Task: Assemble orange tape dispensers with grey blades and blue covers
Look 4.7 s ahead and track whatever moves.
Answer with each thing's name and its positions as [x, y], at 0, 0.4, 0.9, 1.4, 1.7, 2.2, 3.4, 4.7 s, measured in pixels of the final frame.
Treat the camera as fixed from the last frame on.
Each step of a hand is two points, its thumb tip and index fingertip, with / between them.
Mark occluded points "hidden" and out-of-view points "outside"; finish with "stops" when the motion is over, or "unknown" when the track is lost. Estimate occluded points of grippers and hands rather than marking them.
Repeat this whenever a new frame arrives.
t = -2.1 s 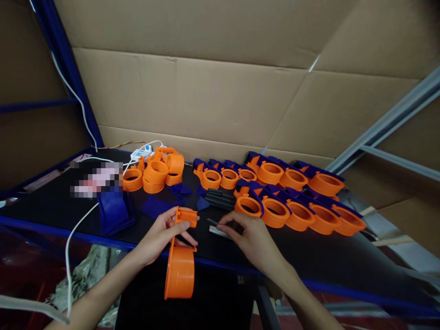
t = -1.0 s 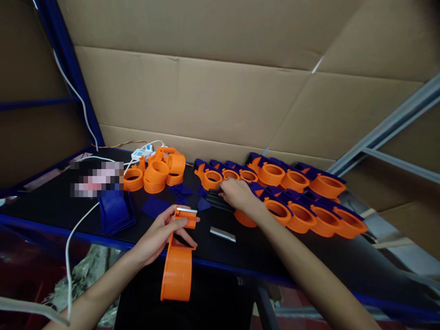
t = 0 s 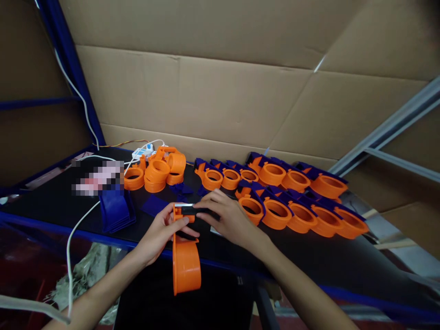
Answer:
orange tape dispenser body: [185, 256] [182, 258] [168, 257] [168, 259] [167, 259] [171, 256] [176, 258] [175, 260]
black roller: [188, 211] [183, 210] [175, 210] stops
small blue side cap: [204, 204] [204, 204] [204, 204] [205, 203] [197, 208] [195, 209] [190, 213] [188, 212]
left hand: [191, 217]/[190, 209] [189, 216]/[190, 208] [171, 202]/[186, 217] [172, 201]/[189, 215] [174, 201]/[185, 204] [181, 211]/[187, 207] stops
right hand: [201, 213]/[195, 208] [192, 214]/[192, 214] [209, 204]/[201, 194] [207, 202]/[199, 199] [199, 211]/[193, 205] [200, 214]/[188, 203] [188, 207]/[188, 209] [186, 218]/[185, 211]

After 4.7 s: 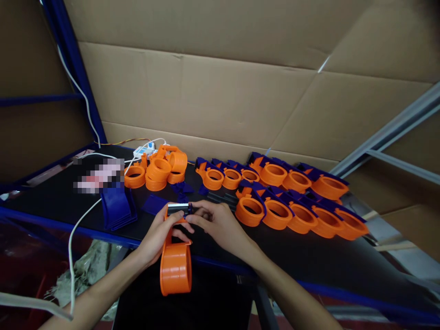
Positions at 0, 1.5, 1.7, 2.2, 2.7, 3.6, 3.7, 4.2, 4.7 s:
orange tape dispenser body: [176, 258] [185, 253] [189, 250] [165, 258] [182, 269] [193, 252] [197, 251] [199, 257] [200, 258]
grey serrated blade: [178, 204] [173, 213] [175, 200] [151, 195] [163, 208] hidden hidden hidden hidden
small blue side cap: [190, 211] [188, 216] [174, 214] [138, 210] [155, 225] [167, 218] [175, 220] [178, 222] [180, 226]
blue dispenser cover: [153, 204] [153, 204] [153, 204] hidden hidden [228, 217] [224, 219] [205, 231] [205, 231]
left hand: [185, 211]/[185, 209] [182, 234]/[181, 202] [168, 224]/[179, 199] [139, 205]/[166, 198] [153, 218]/[174, 203] [168, 216]/[174, 202] [176, 218]/[178, 207] [184, 223]/[183, 208] [185, 225]/[184, 211]
right hand: [188, 217]/[186, 210] [191, 261]/[192, 251] [196, 248]/[195, 244] [187, 216]/[181, 213] [171, 229]/[168, 229] [231, 210]/[221, 190] [217, 224]/[212, 194] [195, 238]/[192, 208] [193, 239]/[192, 209]

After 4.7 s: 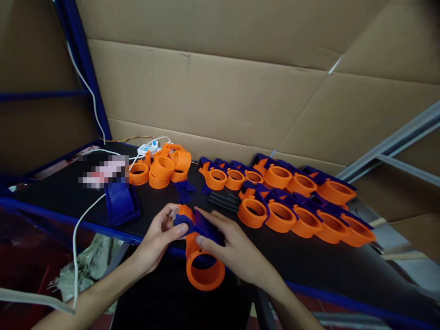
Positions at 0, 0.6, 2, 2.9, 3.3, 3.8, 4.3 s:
orange tape dispenser body: [201, 257] [200, 256] [193, 242] [200, 168] [197, 171] stops
small blue side cap: [183, 224] [183, 225] [177, 251] hidden hidden hidden hidden
blue dispenser cover: [208, 230] [208, 231] [208, 241] [195, 153] [196, 159] [194, 160] hidden
left hand: [188, 223]/[187, 210] [187, 224]/[186, 209] [193, 255]/[186, 212] [188, 214]/[196, 210] [188, 215]/[197, 213] stops
right hand: [196, 237]/[195, 207] [197, 238]/[197, 207] [205, 240]/[207, 223] [201, 159]/[205, 158] [201, 163]/[203, 159] [200, 157]/[201, 156] [178, 160]/[185, 149]

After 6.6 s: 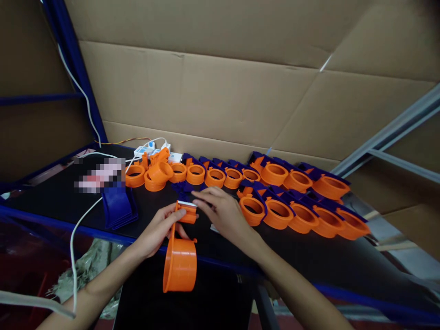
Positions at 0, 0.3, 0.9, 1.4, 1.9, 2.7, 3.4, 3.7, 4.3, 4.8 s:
orange tape dispenser body: [180, 254] [181, 250] [188, 245] [188, 250] [183, 254] [165, 246] [169, 243] [172, 241] [167, 243] [171, 244]
grey serrated blade: [186, 204] [184, 200] [183, 199] [184, 201] [185, 204] [171, 195] stops
black roller: hidden [214, 200] [204, 201] [186, 207] [183, 210] [170, 202] stops
small blue side cap: hidden hidden hidden hidden hidden [189, 190] [195, 190] [188, 196] [185, 202] [185, 202]
left hand: [187, 209]/[193, 209] [184, 205]/[190, 205] [187, 207]/[190, 204] [190, 212]/[191, 209] [189, 214]/[190, 212] [167, 194]/[183, 211] [172, 200]/[182, 206] [176, 202]/[175, 202] [179, 205]/[178, 203] [180, 206]/[180, 203]
right hand: [200, 199]/[194, 193] [215, 202]/[214, 197] [209, 206]/[202, 199] [195, 208]/[189, 207] [196, 213]/[189, 214] [194, 193]/[189, 184] [194, 196]/[191, 184] [188, 205]/[185, 188] [184, 213]/[180, 197] [185, 214]/[180, 196]

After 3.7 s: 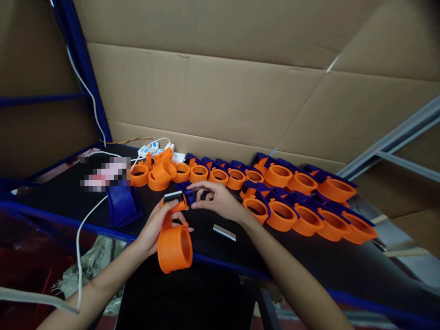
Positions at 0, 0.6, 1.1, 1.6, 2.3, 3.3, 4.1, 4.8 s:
orange tape dispenser body: [175, 240] [170, 242] [173, 244] [192, 237] [180, 238] [169, 270] [190, 230] [187, 234]
grey serrated blade: [173, 193] [174, 195] [174, 195] [177, 191] hidden [178, 221] [170, 218] [162, 216]
small blue side cap: [190, 196] [187, 202] [188, 202] [192, 196] hidden hidden [159, 208] [169, 234]
blue dispenser cover: [124, 204] [124, 204] [124, 204] [124, 204] [124, 204] [123, 194] [187, 205] [198, 227]
left hand: [179, 202]/[178, 201] [182, 204]/[181, 202] [183, 205]/[183, 203] [171, 200]/[181, 196] [143, 197]/[170, 188] [155, 223]/[192, 220] [164, 202]/[170, 198] [184, 236]/[175, 204]
right hand: [191, 205]/[188, 188] [187, 213]/[183, 196] [188, 214]/[183, 196] [193, 207]/[187, 191] [180, 224]/[178, 229] [133, 191]/[142, 194] [211, 216]/[200, 210] [203, 228]/[198, 210]

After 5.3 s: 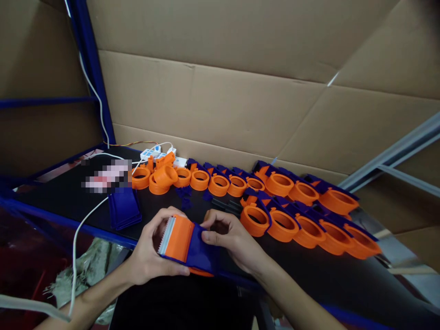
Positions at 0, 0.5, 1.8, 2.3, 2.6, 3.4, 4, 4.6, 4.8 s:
orange tape dispenser body: [186, 247] [191, 236] [255, 175] stops
orange tape dispenser body: [164, 173] [164, 173] [164, 173] [167, 164] [177, 181] [175, 252] [177, 260] [177, 256] [178, 255]
grey serrated blade: hidden hidden hidden hidden hidden [217, 235] [197, 215] [189, 208] [188, 207]
small blue side cap: [172, 259] [159, 214] hidden hidden hidden hidden hidden hidden hidden
blue dispenser cover: [203, 248] [190, 216] [243, 162] stops
left hand: [187, 270]/[184, 218] [174, 216]/[170, 203] [192, 225]/[201, 225] [189, 222]/[199, 224] [168, 203]/[181, 199] [181, 210]/[190, 208] [189, 221]/[195, 220] [186, 215]/[191, 212] [185, 214]/[188, 213]
right hand: [200, 237]/[207, 232] [203, 242]/[197, 217] [206, 173]/[203, 169] [168, 176]/[171, 175] [180, 201]/[188, 201] [228, 240]/[219, 237] [206, 218]/[203, 218] [209, 196]/[210, 193] [215, 205]/[214, 200]

